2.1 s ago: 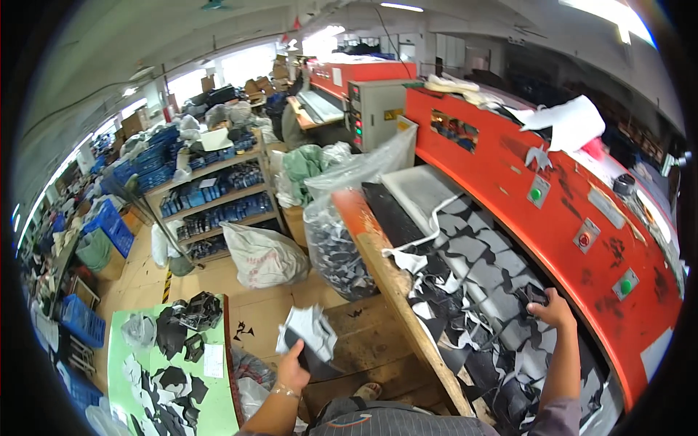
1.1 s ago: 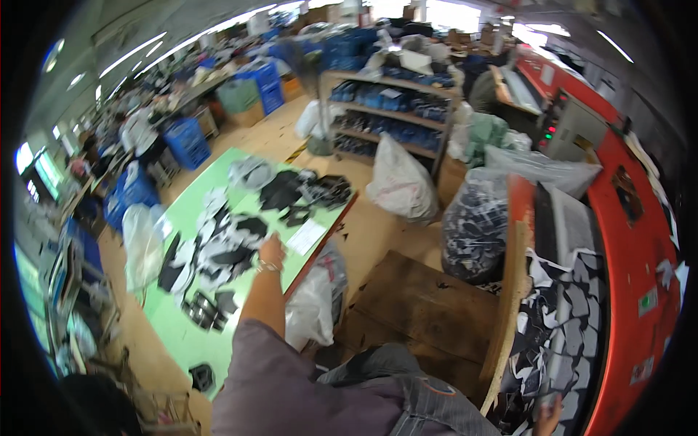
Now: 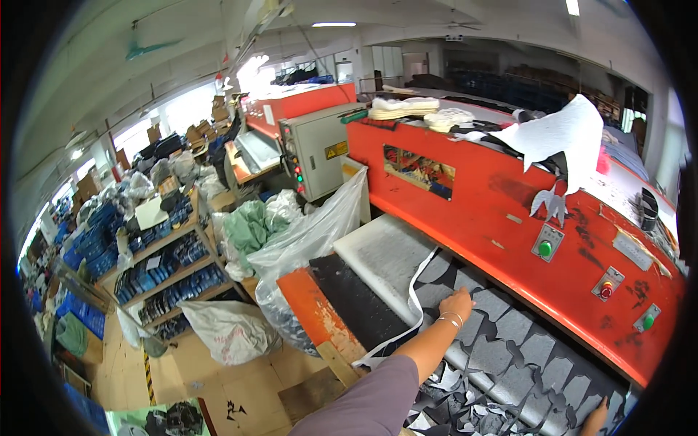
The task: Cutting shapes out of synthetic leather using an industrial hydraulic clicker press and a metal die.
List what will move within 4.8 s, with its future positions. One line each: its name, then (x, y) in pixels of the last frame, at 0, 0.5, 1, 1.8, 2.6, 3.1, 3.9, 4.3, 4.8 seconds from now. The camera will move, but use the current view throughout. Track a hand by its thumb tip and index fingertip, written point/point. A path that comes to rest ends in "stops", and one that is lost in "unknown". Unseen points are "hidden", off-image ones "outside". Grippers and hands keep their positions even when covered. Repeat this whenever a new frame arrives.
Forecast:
metal cutting die: hidden (498, 432) (498, 432) (498, 432) (507, 416) (516, 362) (588, 420) (577, 397) (578, 398)
black synthetic leather sheet: (523, 349) (533, 337) (560, 356) (546, 355) (517, 330) (516, 323) (562, 363) stops
left hand: (474, 302)/(464, 295) (441, 291)/(434, 289) (430, 311)/(421, 308) (388, 348)/(378, 327) (429, 238)/(418, 241) (417, 248)/(403, 251) (536, 356)/(544, 334) (549, 423)/(558, 410) (549, 420)/(558, 409)
right hand: (598, 411)/(607, 399) (579, 418)/(585, 402) outside/(580, 435) outside (521, 404)/(523, 407) (535, 365)/(534, 371) (596, 426)/(591, 430) (586, 401)/(582, 407) (568, 419)/(587, 398)

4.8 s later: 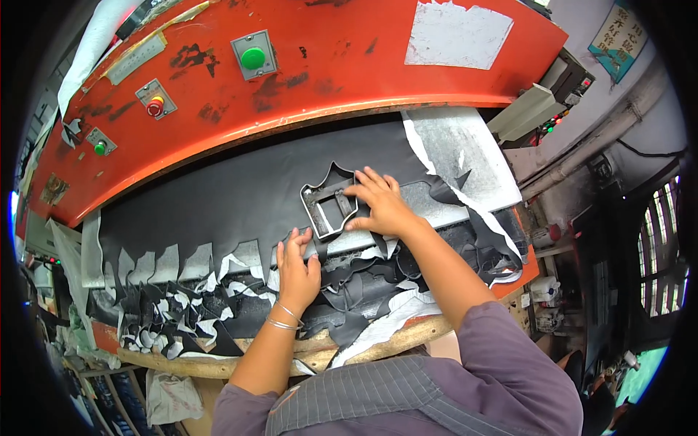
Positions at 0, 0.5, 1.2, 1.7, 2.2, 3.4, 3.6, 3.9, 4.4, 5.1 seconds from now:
metal cutting die: (330, 202) (335, 206) (341, 213) hidden hidden (349, 262) (368, 277) (388, 184) (387, 164) (385, 163)
sliding press table with wooden handle: (300, 278) (300, 278) (278, 282) (229, 322) (235, 341) (307, 273) stops
cut leather piece: hidden hidden hidden hidden hidden (338, 207) (338, 207) (338, 207) (333, 206) (356, 312)
left hand: (312, 258)/(308, 240) (313, 258)/(308, 239) (271, 259)/(257, 234) (70, 264)/(69, 269) (312, 380)/(310, 372) (341, 264)/(321, 225) (357, 276)/(345, 244) (325, 214)/(305, 195) (324, 216)/(309, 215) (357, 238)/(344, 209)
right hand: (351, 230)/(350, 189) (355, 229)/(355, 197) (365, 231)/(370, 192) (265, 211)/(301, 187) (367, 389)/(375, 369) (353, 280)/(343, 237) (381, 303)/(354, 260) (420, 212)/(384, 192) (411, 186)/(391, 164) (408, 184)/(407, 168)

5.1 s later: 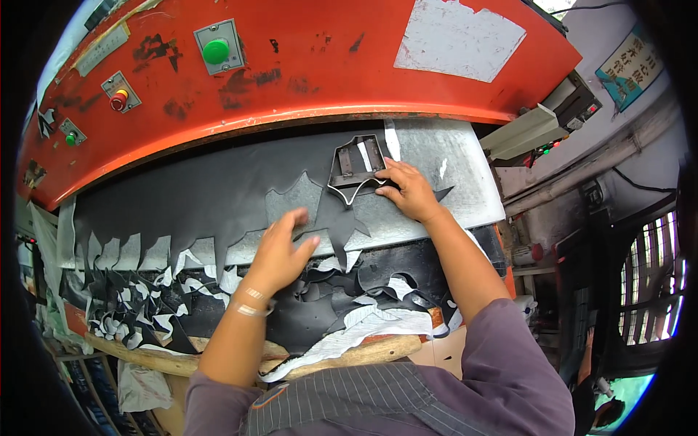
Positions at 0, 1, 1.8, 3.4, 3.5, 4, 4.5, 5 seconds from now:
metal cutting die: (358, 167) (352, 169) hidden (374, 265) (371, 264) (236, 208) (239, 198) (233, 194)
sliding press table with wooden handle: (273, 278) (271, 277) (239, 276) stops
cut leather piece: hidden hidden hidden (348, 275) (339, 282) (278, 328) stops
left hand: (314, 247)/(303, 213) (318, 220)/(295, 179) (81, 256)/(65, 237) (347, 265)/(342, 254) (340, 274)/(334, 270) (225, 264)/(194, 220) (242, 239)/(215, 207) (241, 236)/(207, 186)
right hand: (379, 191)/(380, 174) (369, 192)/(372, 173) (212, 266)/(236, 246) (370, 274)/(369, 239) (365, 282)/(371, 237) (263, 226)/(238, 226) (266, 225)/(280, 191) (261, 224)/(272, 185)

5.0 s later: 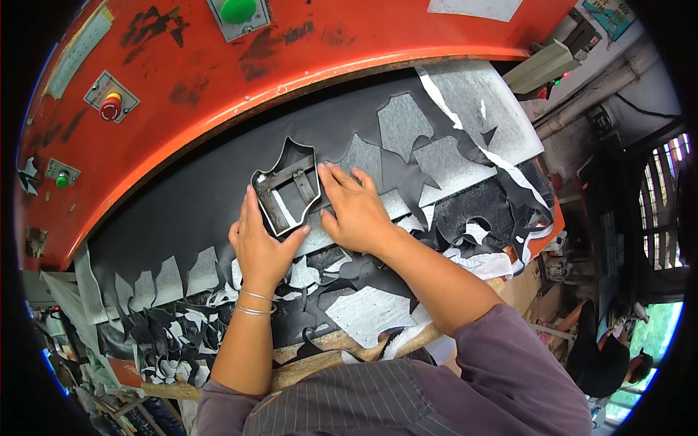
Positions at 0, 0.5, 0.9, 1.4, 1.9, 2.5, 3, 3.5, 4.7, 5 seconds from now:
metal cutting die: (287, 187) (286, 189) (297, 238) (297, 238) (297, 238) (330, 211) (300, 289) (236, 228) (234, 216) (236, 219)
sliding press table with wooden handle: (294, 272) (295, 274) (257, 355) (276, 312) (282, 278) stops
cut leather piece: hidden hidden hidden hidden hidden (315, 214) (302, 264) (289, 337) stops
left hand: (304, 231)/(248, 188) (303, 233)/(246, 194) (104, 282)/(91, 289) (291, 380)/(288, 374) (314, 380)/(309, 375) (335, 259)/(295, 206) (296, 280)/(297, 253) (250, 314)/(230, 299) (252, 256)/(216, 242) (254, 260)/(210, 243)
right hand: (325, 212)/(327, 166) (325, 215)/(326, 170) (274, 191)/(316, 123) (347, 387)/(345, 360) (359, 377)/(351, 361) (339, 229)/(332, 218) (308, 309)/(297, 280) (232, 255)/(247, 230) (264, 242)/(260, 163) (268, 246)/(261, 165)

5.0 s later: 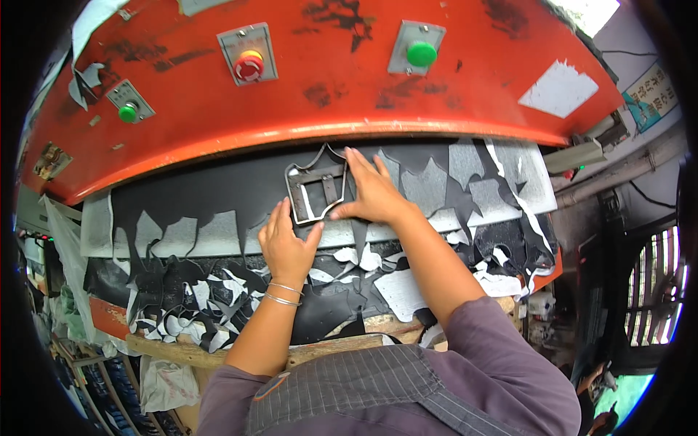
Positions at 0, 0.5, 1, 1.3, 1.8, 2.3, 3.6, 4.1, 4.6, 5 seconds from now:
metal cutting die: (317, 185) (309, 252) (309, 252) (309, 252) (308, 187) (301, 267) (256, 180) (262, 202) stops
sliding press table with wooden handle: (316, 262) (310, 318) (298, 285) (297, 270) (289, 269) (289, 269) (289, 269) (289, 269) (289, 269) (274, 258)
cut leather piece: hidden hidden hidden hidden hidden (305, 282) (267, 316) stops
left hand: (318, 228)/(283, 200) (90, 211)/(102, 216) (300, 365)/(295, 360) (299, 368)/(295, 356) (297, 228)/(296, 210) (304, 277)/(311, 245) (256, 223)/(227, 165) (152, 185)/(150, 175) (218, 343)/(211, 344) (245, 361)/(241, 358)
right hand: (335, 219)/(352, 149) (456, 149)/(476, 152) (331, 364)/(331, 348) (338, 367)/(335, 350) (306, 216)/(323, 186) (324, 295)/(319, 254) (274, 208)/(292, 168) (419, 100)/(455, 72) (284, 338)/(285, 310) (276, 368)/(275, 354)

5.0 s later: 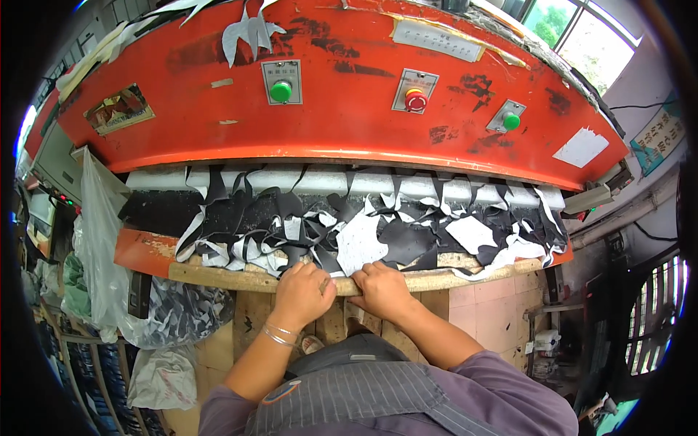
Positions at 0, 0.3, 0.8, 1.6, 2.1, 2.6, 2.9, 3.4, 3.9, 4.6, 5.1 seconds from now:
metal cutting die: (364, 157) (364, 157) (373, 156) (324, 135) (326, 133) (325, 132) (323, 136) hidden hidden (330, 129) (300, 137)
sliding press table with wooden handle: (349, 218) (344, 224) (335, 231) (335, 231) (335, 231) (339, 224) (345, 223) (345, 223) (334, 223) (311, 217) (311, 217)
cut leather piece: hidden hidden (366, 173) (349, 255) stops
cut leather piece: hidden hidden hidden hidden hidden hidden hidden hidden hidden (324, 158) (323, 219)
left hand: (332, 285)/(326, 283) (331, 286)/(325, 283) (380, 188)/(352, 154) (297, 175)/(292, 152) (300, 166)/(296, 135) (300, 168)/(294, 136) (290, 143)/(287, 124) (300, 168)/(288, 180) (306, 282)/(301, 284) (334, 176)/(306, 145) (299, 223)/(295, 211)
right hand: (355, 302)/(360, 284) (356, 251)/(356, 235) (370, 178)/(377, 173) (319, 163)/(319, 144) (332, 160)/(353, 129) (330, 158)/(348, 128) (398, 108)/(422, 94) (436, 146)/(447, 130) (329, 306)/(332, 288) (331, 159)/(335, 153) (293, 166)/(303, 161)

